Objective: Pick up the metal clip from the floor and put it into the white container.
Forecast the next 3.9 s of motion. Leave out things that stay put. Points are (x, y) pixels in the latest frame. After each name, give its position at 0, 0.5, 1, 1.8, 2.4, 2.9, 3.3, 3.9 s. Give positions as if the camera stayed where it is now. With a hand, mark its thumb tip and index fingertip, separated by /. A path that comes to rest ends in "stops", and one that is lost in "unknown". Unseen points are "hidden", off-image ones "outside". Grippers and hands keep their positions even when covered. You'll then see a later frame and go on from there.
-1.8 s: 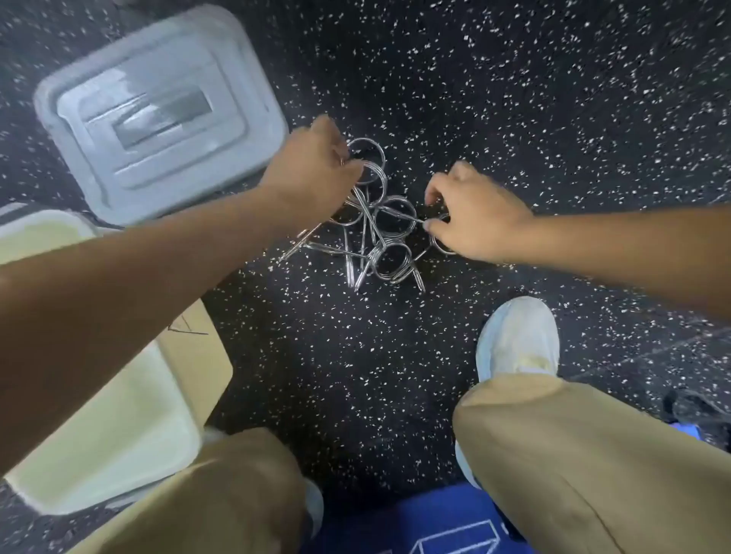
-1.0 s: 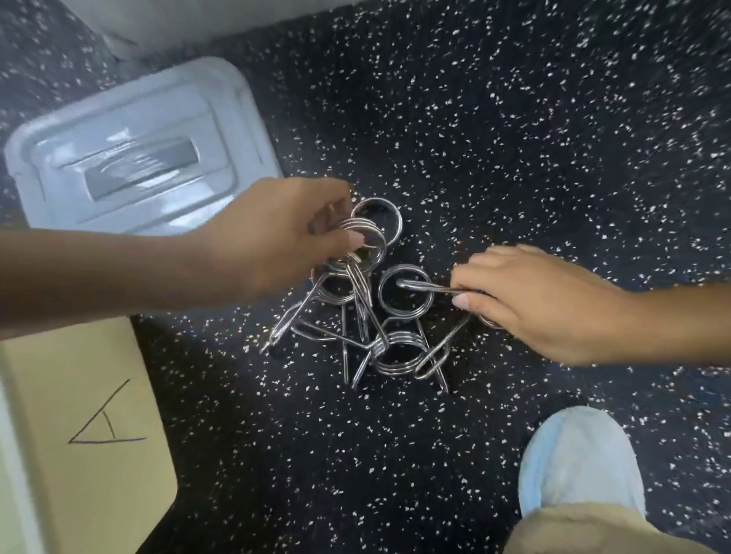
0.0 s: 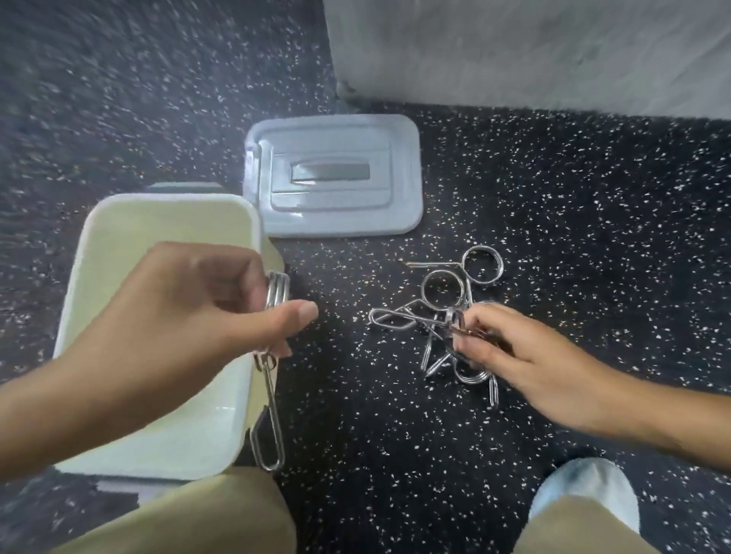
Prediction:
metal spring clip: (272, 326) (112, 317) (205, 339) (210, 361) (187, 356) stops
metal spring clip: (455, 323) (391, 316) (365, 327) (322, 311) (161, 288) (166, 264) (188, 268) (201, 289)
left hand: (320, 310)/(262, 327) (104, 225)/(72, 289) (192, 287)/(187, 326) (207, 342)/(194, 333) (158, 367)/(168, 379) (72, 381)/(96, 405) (80, 370)/(98, 397) (92, 357)/(129, 380)
right hand: (456, 344)/(459, 356) (402, 340)/(371, 329) (369, 355)/(342, 337) (307, 350)/(285, 323) (108, 288)/(143, 295) (161, 283)/(138, 255) (213, 247)/(196, 267) (212, 269)/(195, 286)

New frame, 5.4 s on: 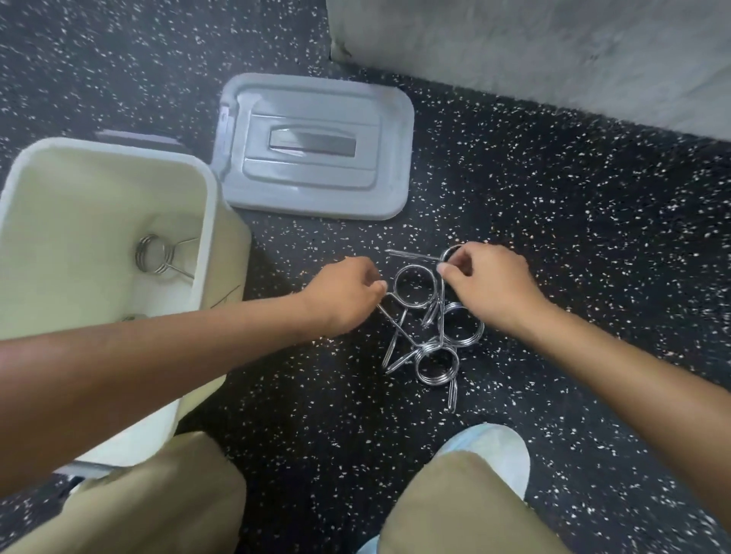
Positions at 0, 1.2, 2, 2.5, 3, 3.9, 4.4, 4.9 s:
metal spring clip: (412, 288) (374, 295) (184, 269) (59, 293) (139, 330) (128, 335) stops
metal spring clip: (452, 259) (451, 258) (364, 253) (312, 280) (317, 292) (118, 221) (72, 243) (136, 252)
left hand: (387, 279)/(379, 280) (382, 282)/(379, 303) (214, 237)/(220, 277) (70, 250)/(78, 292) (153, 295)/(131, 326) (53, 304)/(63, 342) outside outside
right hand: (439, 260)/(446, 271) (452, 258)/(448, 269) (353, 260)/(359, 266) (307, 285)/(304, 318) (314, 298)/(301, 320) (86, 192)/(177, 267) (82, 223)/(94, 239) (131, 240)/(158, 249)

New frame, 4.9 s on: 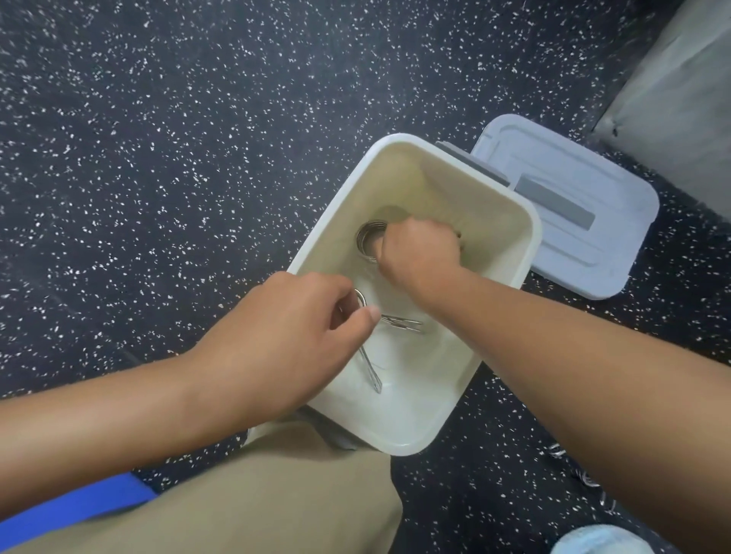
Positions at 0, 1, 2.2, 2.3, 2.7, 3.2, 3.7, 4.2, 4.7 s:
metal spring clip: (583, 473) (583, 473) (599, 465) (598, 463) (590, 458) (569, 447) (517, 386) (363, 290) (347, 317)
metal spring clip: (635, 429) (635, 429) (635, 429) (635, 429) (642, 436) (618, 421) (620, 398) (590, 375) (556, 395)
left hand: (379, 298)/(346, 334) (548, 323)/(493, 355) (592, 466)/(581, 477) (596, 468)/(577, 484) (591, 451)/(565, 469) (555, 433)/(547, 449) (520, 368)/(486, 362) (366, 266)/(346, 269) (330, 283)/(342, 295)
right hand: (389, 233)/(392, 244) (716, 305)/outside (711, 472)/(693, 483) (709, 479)/(688, 489) (701, 452)/(680, 460) (617, 435)/(620, 426) (625, 407)/(616, 406) (619, 376)/(583, 379) (560, 390)/(545, 422)

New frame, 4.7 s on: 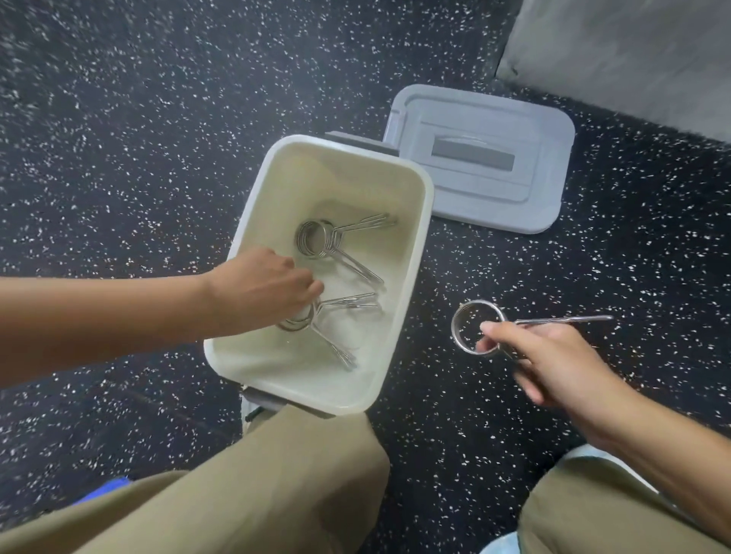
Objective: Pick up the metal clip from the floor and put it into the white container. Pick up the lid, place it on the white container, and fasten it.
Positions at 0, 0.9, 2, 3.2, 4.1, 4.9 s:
metal spring clip: (299, 310) (324, 306) (324, 306) (324, 306) (324, 306) hidden
metal spring clip: (484, 328) (449, 247) (309, 234) (307, 229) (307, 229) hidden
gray plastic lid with handle: (476, 157) (476, 157) (476, 157) (476, 157) (530, 184) (392, 280)
left hand: (274, 284)/(288, 291) (311, 306)/(289, 301) (297, 318)/(280, 316) (320, 302)/(298, 304) (342, 296)/(327, 284) (260, 267)/(248, 242)
right hand: (483, 322)/(479, 354) (457, 237)/(483, 305) (320, 218)/(328, 225) (462, 147)/(479, 129) (518, 175)/(551, 160) (405, 262)/(420, 281)

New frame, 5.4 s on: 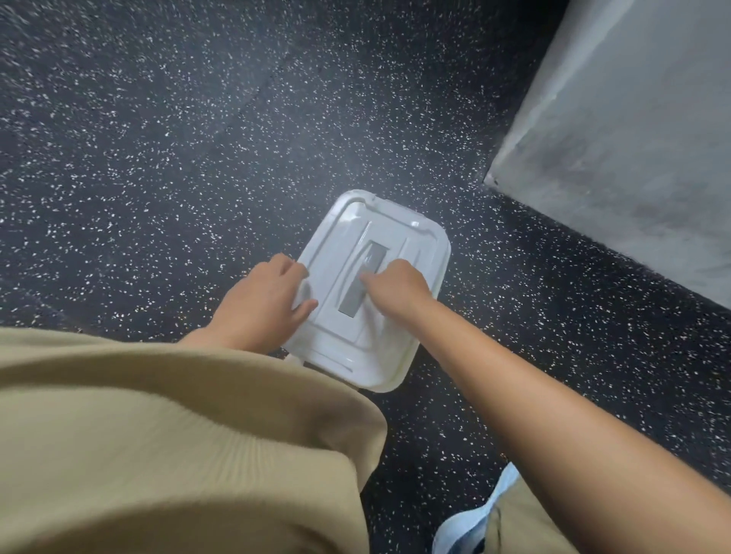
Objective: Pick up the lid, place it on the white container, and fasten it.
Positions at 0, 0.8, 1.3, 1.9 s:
left hand: (314, 297)/(304, 276) (320, 374)/(330, 324) (301, 396)/(339, 320) (298, 362)/(344, 319)
right hand: (369, 273)/(377, 288) (402, 235)/(415, 219) stops

